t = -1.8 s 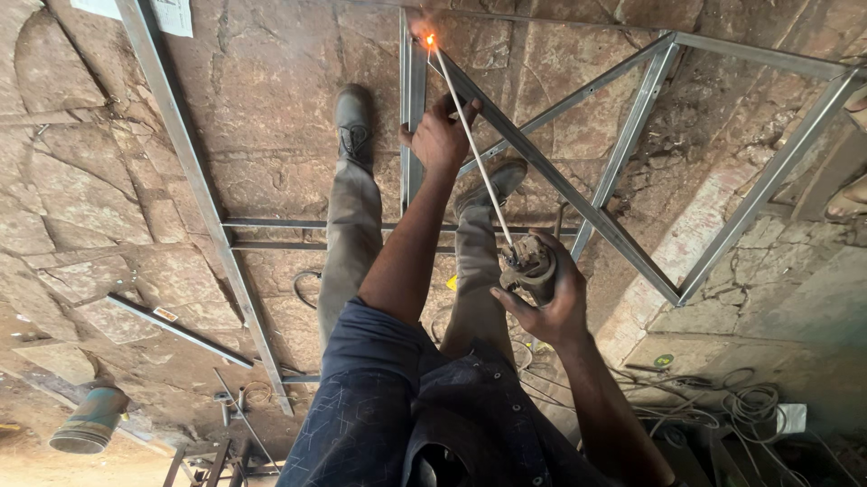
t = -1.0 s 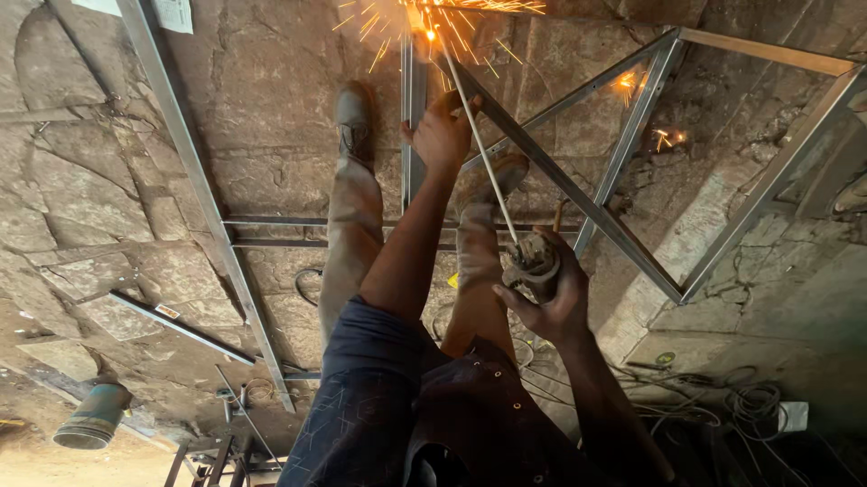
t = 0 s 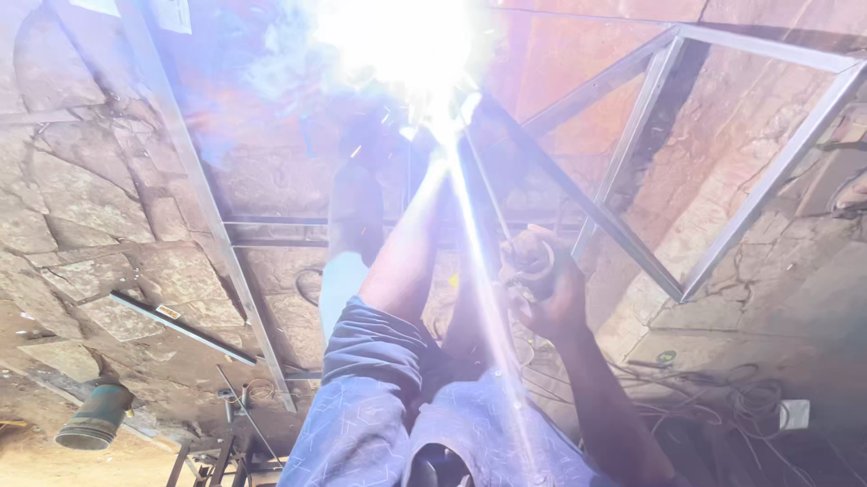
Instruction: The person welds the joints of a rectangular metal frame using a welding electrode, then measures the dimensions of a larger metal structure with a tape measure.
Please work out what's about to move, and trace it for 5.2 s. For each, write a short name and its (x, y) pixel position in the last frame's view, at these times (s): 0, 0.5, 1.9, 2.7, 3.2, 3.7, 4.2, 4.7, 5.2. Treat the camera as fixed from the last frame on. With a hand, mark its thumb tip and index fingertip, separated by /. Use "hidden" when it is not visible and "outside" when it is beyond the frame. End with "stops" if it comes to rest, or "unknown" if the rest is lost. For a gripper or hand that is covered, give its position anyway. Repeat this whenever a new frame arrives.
welding electrode holder with rod: (528, 262) (538, 266) (577, 260) (615, 283) (614, 292) (617, 318) (600, 407) (605, 446) (571, 417)
left hand: (480, 94)/(463, 102) (481, 98)/(462, 96) (481, 95)/(463, 95) (475, 136)/(488, 112) (486, 113)/(468, 106) (487, 120)/(482, 109) (498, 119)/(498, 114) (526, 144)/(575, 97) (406, 225)/(391, 187)
right hand: (500, 289)/(535, 234) (501, 287)/(544, 230) (529, 276)/(557, 234) (552, 288)/(577, 264) (548, 302)/(569, 275) (522, 318)/(541, 294) (517, 382)/(539, 368) (535, 418)/(553, 414) (523, 398)/(529, 386)

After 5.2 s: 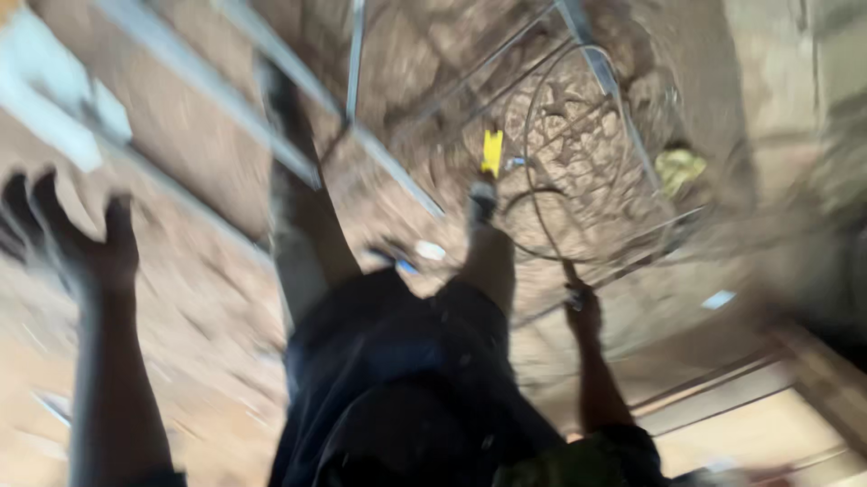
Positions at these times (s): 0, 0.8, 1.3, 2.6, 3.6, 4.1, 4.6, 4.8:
welding electrode holder with rod: (574, 287) (599, 407) (567, 276) (508, 125) stops
small dark welding glass: hidden (391, 450) (443, 441) hidden hidden hidden hidden hidden
left hand: (132, 206)/(65, 187) (401, 446)/(395, 441) (449, 436)/(448, 428) (483, 398)/(470, 385) (342, 374)/(345, 372) (391, 291)/(382, 289) (564, 141)/(539, 137) (651, 110)/(631, 99)
right hand: (572, 293)/(571, 275) (590, 407)/(588, 385) (567, 297)/(556, 274) (652, 360)/(679, 327) (607, 335)/(622, 297) (633, 382)/(649, 362) (701, 327)/(707, 314) (783, 274)/(783, 262)

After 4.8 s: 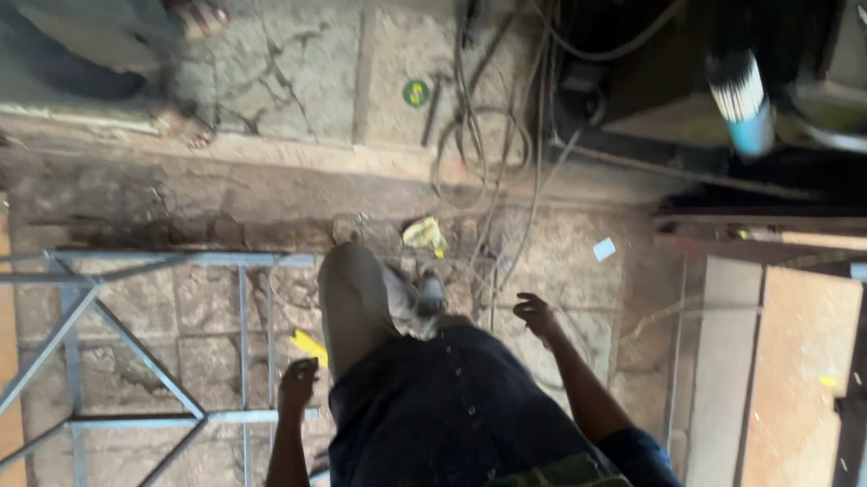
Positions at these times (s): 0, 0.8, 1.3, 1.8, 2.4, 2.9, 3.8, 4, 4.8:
small dark welding glass: hidden (269, 213) (242, 126) (258, 113) outside hidden hidden hidden outside
left hand: (318, 353)/(316, 348) (283, 198)/(279, 208) (255, 108)/(252, 121) (266, 92)/(269, 110) outside outside outside outside outside
right hand: (508, 304)/(512, 288) (474, 183)/(479, 173) (479, 107)/(486, 109) outside outside outside outside outside outside

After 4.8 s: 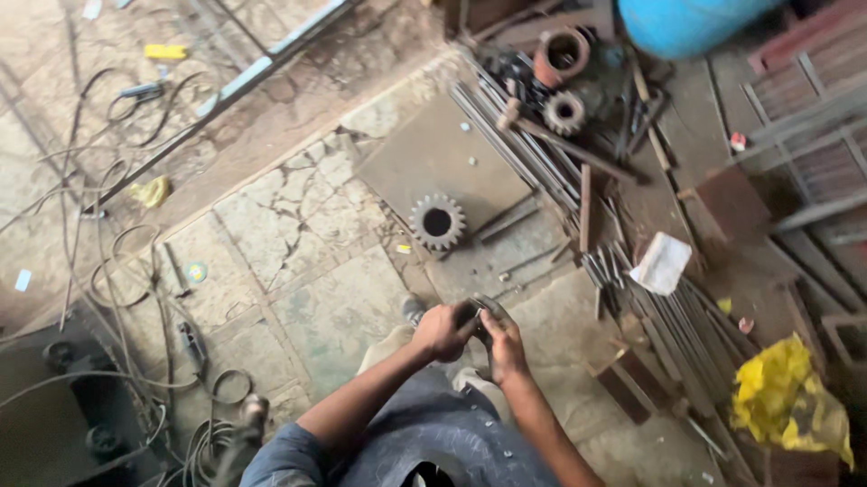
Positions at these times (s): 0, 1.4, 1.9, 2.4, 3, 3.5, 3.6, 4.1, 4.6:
green and white tape measure: (485, 311) (362, 68) (371, 24) (440, 71) (452, 52) (435, 42) (436, 44) (432, 55) (425, 44)
small dark welding glass: (463, 314) (334, 65) outside outside (301, 1) (302, 14) (304, 12) (304, 4) (304, 4)
left hand: (480, 319)/(474, 312) (342, 59)/(351, 66) (343, 35)/(345, 13) outside outside/(307, 3) (316, 11)/(309, 20) (316, 10)/(309, 20) (318, 5)/(309, 12) (318, 4)/(309, 11)
right hand: (492, 311)/(480, 298) (360, 70)/(354, 55) (369, 31)/(370, 28) (440, 82)/(434, 61) (444, 56)/(451, 51) (428, 42)/(436, 40) (429, 44)/(436, 43) (427, 56)/(435, 55) (419, 43)/(425, 43)

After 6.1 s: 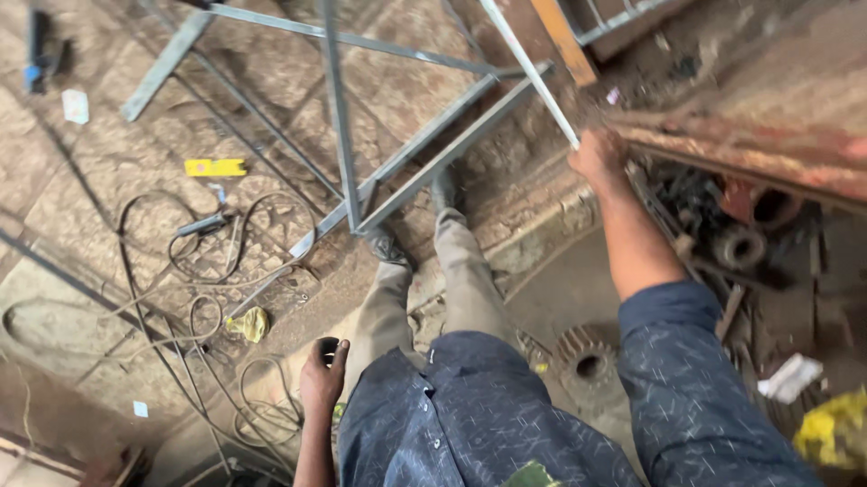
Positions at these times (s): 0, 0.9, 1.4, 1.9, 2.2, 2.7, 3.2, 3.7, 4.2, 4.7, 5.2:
green and white tape measure: (583, 146) (544, 88) (553, 182) (522, 273) (483, 297) (475, 255) (495, 198) (487, 231) (489, 231) (492, 234) (486, 224)
small dark welding glass: (328, 349) (325, 346) (337, 339) (317, 353) (273, 363) (197, 377) (97, 224) (48, 31) outside outside outside
left hand: (346, 343)/(336, 345) (342, 338)/(333, 340) (353, 335)/(343, 336) (333, 348)/(325, 348) (290, 361)/(281, 359) (216, 368)/(208, 368) (127, 221)/(102, 214) outside/(36, 16) outside outside outside
right hand: (574, 151)/(584, 143) (539, 107)/(550, 87) (543, 189)/(555, 159) (504, 269)/(512, 256) (469, 274)/(474, 280) (472, 235)/(471, 233) (492, 167)/(518, 177) (492, 194)/(499, 210) (489, 195)/(499, 213) (494, 199)/(502, 217) (487, 191)/(495, 208)

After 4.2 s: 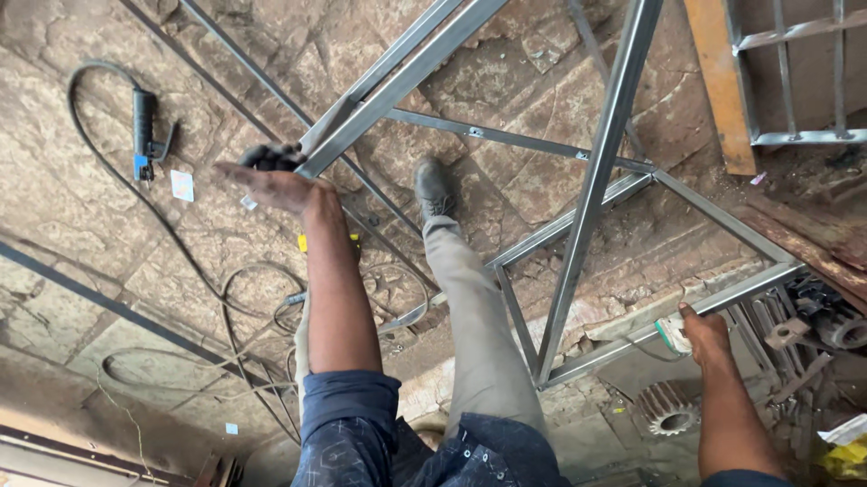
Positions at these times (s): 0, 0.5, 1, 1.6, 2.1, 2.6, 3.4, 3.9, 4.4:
green and white tape measure: (675, 331) (676, 332) (668, 321) (584, 267) (674, 264) (782, 289) (753, 267) (628, 327) (575, 351)
small dark welding glass: (271, 160) (273, 161) (272, 159) (419, 85) (567, 10) outside outside outside (169, 21)
left hand: (217, 175)/(262, 161) (231, 171)/(250, 153) (247, 161)/(271, 151) (532, 255)/(560, 226) (573, 21)/(578, 8) outside outside outside (208, 24)/(209, 24)
right hand: (676, 294)/(683, 309) (679, 295)/(684, 311) (671, 287)/(676, 301) (597, 272)/(589, 250) (642, 260)/(666, 239) (732, 276)/(743, 277) (738, 268)/(737, 254) (589, 326)/(590, 310) (557, 348)/(557, 337)

